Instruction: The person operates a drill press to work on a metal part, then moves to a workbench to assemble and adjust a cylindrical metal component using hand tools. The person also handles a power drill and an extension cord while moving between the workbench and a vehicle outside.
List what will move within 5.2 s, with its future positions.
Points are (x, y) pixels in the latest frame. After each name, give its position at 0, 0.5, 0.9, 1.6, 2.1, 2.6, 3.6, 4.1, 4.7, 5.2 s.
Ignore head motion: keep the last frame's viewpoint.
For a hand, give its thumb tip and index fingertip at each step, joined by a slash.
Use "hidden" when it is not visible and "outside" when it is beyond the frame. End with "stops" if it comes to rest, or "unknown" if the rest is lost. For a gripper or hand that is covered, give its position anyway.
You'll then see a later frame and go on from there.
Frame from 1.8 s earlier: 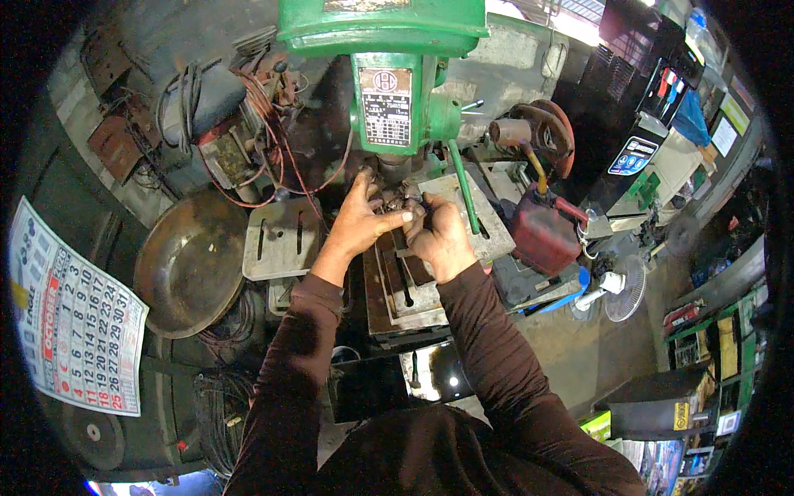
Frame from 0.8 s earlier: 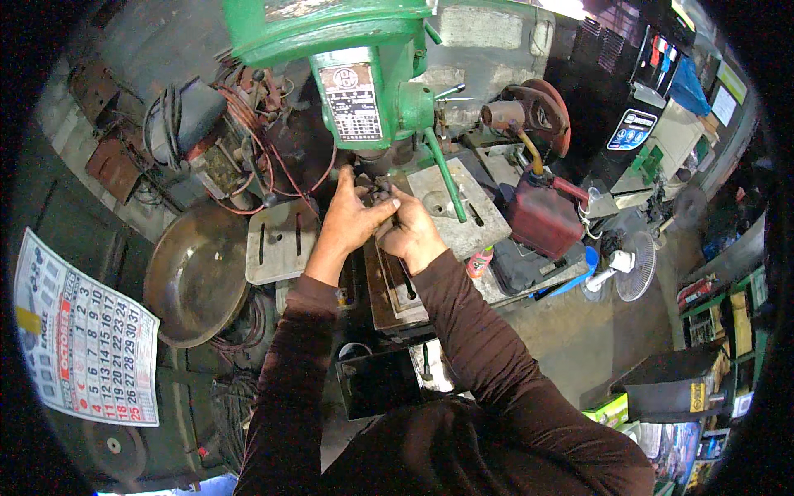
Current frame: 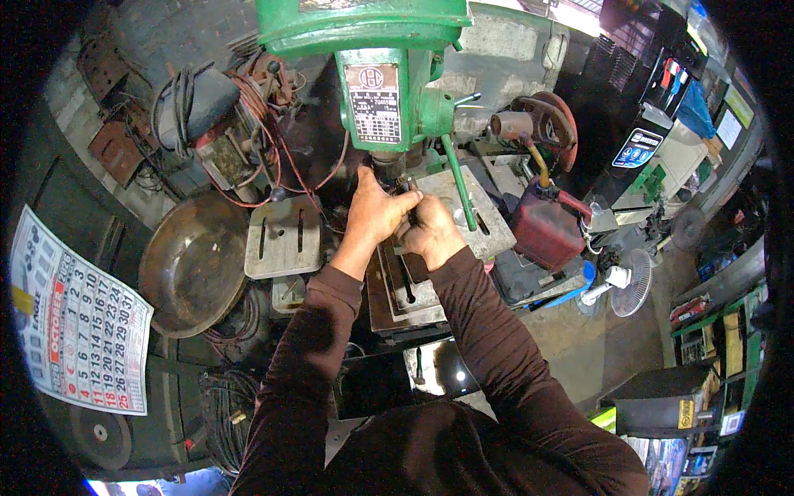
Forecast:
metal chuck key on a string: (408, 188) (410, 173) hidden hidden hidden (370, 386) (394, 208) (403, 208) (398, 187) (426, 177)
left hand: (416, 195)/(380, 168) (416, 184)/(382, 169) (398, 183)/(377, 173) (330, 213)/(319, 216) (345, 268)/(344, 269) (367, 382)/(370, 383) (384, 224)/(374, 202) (409, 239)/(375, 183) (405, 195)/(397, 190) (389, 212)/(366, 177)
right hand: (409, 182)/(394, 179) (413, 183)/(397, 183) (407, 187)/(394, 185) (523, 423)/(527, 421) (516, 460)/(519, 456) (491, 366)/(493, 362) (407, 204)/(414, 192) (424, 178)/(411, 179) (406, 210)/(395, 210) (409, 185)/(414, 193)

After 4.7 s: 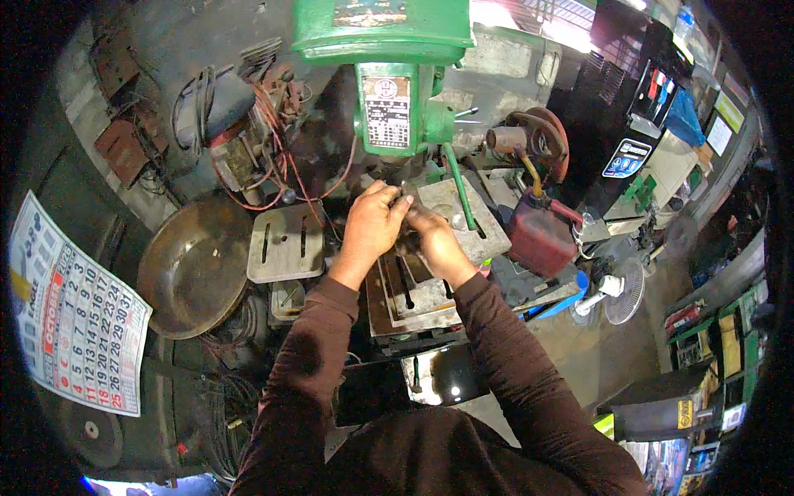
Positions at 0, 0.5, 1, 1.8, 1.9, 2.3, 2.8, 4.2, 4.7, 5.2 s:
metal chuck key on a string: (402, 192) (427, 185) (420, 180) (395, 179) (382, 178) (395, 177) (395, 173) (402, 174) (406, 181) (401, 176)
drilled wooden block: (416, 263) (416, 263) (416, 263) (412, 232) (408, 229) (403, 222) (429, 236) (487, 277) (469, 212) (495, 237)
left hand: (409, 199)/(401, 196) (392, 217)/(371, 183) (412, 201)/(387, 173) (405, 194)/(399, 169) (394, 189)/(392, 165) (406, 187)/(401, 160) (405, 181)/(403, 158) (416, 182)/(407, 159) (417, 173)/(385, 161) (423, 190)/(401, 179)
right hand: (409, 214)/(398, 214) (411, 191)/(416, 199) (410, 199)/(418, 198) (416, 262)/(415, 243) (419, 266)/(418, 253) (392, 250)/(427, 216) (437, 260)/(456, 236) (514, 307)/(548, 271) (492, 256)/(545, 213) (508, 278)/(555, 243)

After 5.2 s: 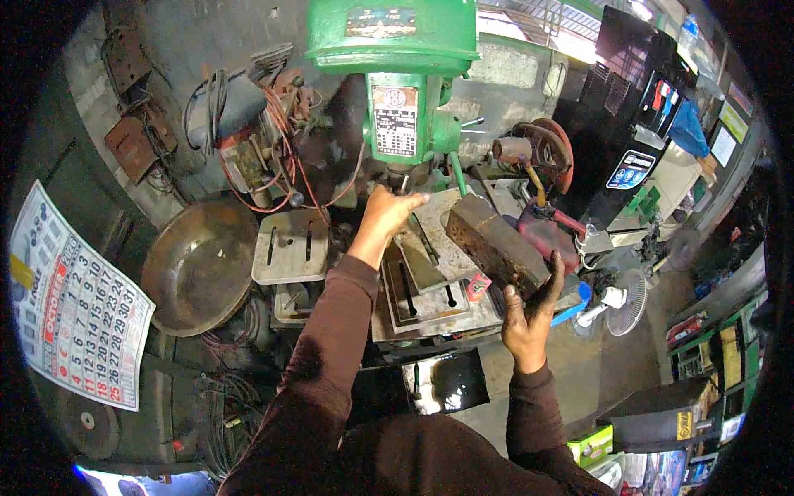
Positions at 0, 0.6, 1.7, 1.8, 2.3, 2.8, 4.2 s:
metal chuck key on a string: (404, 185) (399, 188) (421, 206) (424, 207) (428, 207) (427, 207) (386, 200)
drilled wooden block: (496, 246) (501, 235) (525, 216) (524, 219) (514, 218) (487, 211) (455, 239)
drill press chuck: (398, 179) (396, 182) (419, 190) (422, 189) (424, 188) (424, 187) (396, 183)
left hand: (426, 198)/(405, 187) (408, 194)/(380, 171) (438, 210)/(409, 164) (444, 213)/(416, 167) (444, 212)/(414, 174) (446, 213)/(421, 180) (422, 202)/(402, 181)
right hand: (509, 286)/(555, 252) (520, 273)/(565, 239) (571, 223)/(581, 210) (563, 227)/(569, 214) (560, 227)/(557, 212) (539, 217)/(541, 204) (467, 280)/(501, 254)

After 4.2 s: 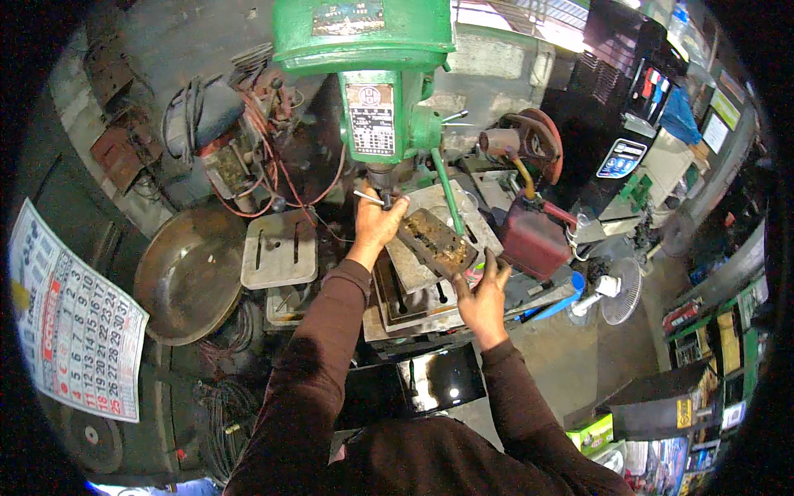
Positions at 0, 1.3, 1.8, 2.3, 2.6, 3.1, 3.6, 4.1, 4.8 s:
metal chuck key on a string: (371, 198) (376, 207) (369, 195) (349, 193) (356, 193) (352, 197) (351, 190) (349, 184) (347, 177)
drill press chuck: (381, 181) (368, 189) (361, 185) (369, 181) (374, 186) (375, 181) (377, 180) (366, 185) (364, 184)
left hand: (407, 199)/(387, 179) (381, 219)/(359, 211) (373, 203)/(351, 202) (361, 202)/(345, 203) (362, 209)/(350, 197) (360, 208)/(348, 195) (365, 201)/(355, 200) (355, 189)/(349, 194) (350, 174)/(341, 181)
right hand: (457, 277)/(490, 249) (386, 178)/(367, 180) (381, 183)/(359, 179) (359, 188)/(360, 173) (365, 196)/(359, 174) (357, 184)/(356, 171) (353, 178)/(359, 173) (377, 173)/(362, 173) (385, 175)/(370, 184)

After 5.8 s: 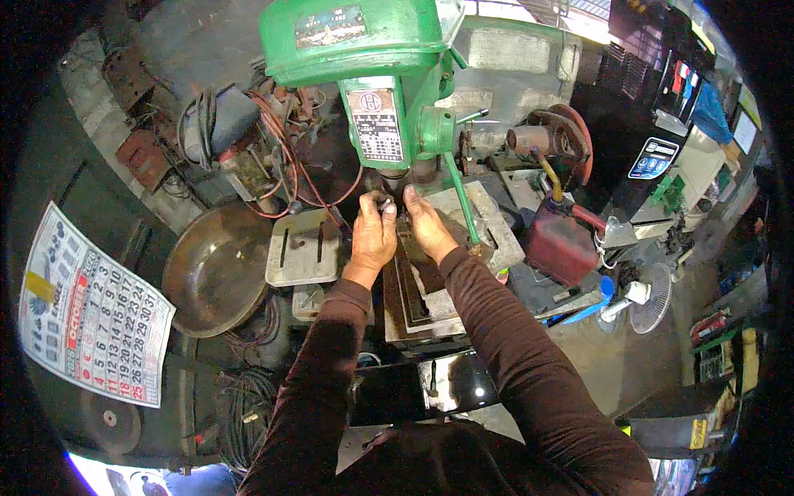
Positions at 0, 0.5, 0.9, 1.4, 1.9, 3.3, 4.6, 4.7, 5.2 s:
metal chuck key on a string: (385, 203) (383, 212) (426, 212) (435, 191) (430, 191) (417, 206) (448, 233) stops
left hand: (392, 204)/(381, 194) (391, 216)/(377, 204) (411, 218)/(403, 200) (401, 182)/(390, 173) (415, 179)/(414, 163) (414, 223)/(403, 169) (360, 415)/(357, 409) (353, 428)/(352, 424) (365, 488)/(368, 487)
right hand: (408, 187)/(401, 190) (418, 192)/(417, 181) (439, 213)/(418, 216) (418, 194)/(416, 197) (412, 196)/(421, 187) (420, 215)/(427, 201) (450, 270)/(456, 255) (473, 313)/(476, 308) (473, 297)/(478, 301)

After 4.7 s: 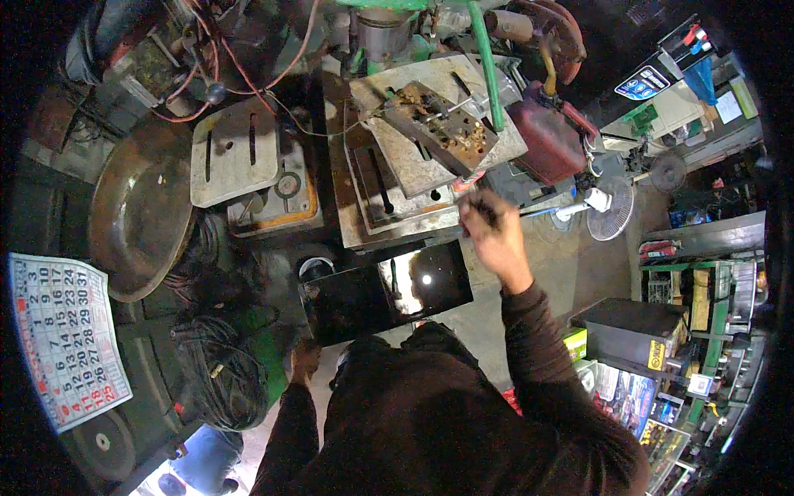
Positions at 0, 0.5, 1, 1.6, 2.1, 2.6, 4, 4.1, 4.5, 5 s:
drill bit: hidden (432, 202) (435, 199) (434, 203) (418, 339) (309, 457) outside outside outside outside
left hand: (320, 349)/(318, 345) (349, 415)/(351, 412) (395, 441)/(393, 439) (388, 438)/(384, 436) (384, 424)/(377, 425) (321, 462)/(319, 455) outside outside outside outside
right hand: (459, 214)/(458, 207) (436, 190)/(441, 193) (440, 184)/(438, 190) (440, 172)/(437, 176) (420, 346)/(421, 342) (304, 457)/(301, 451) outside outside outside outside

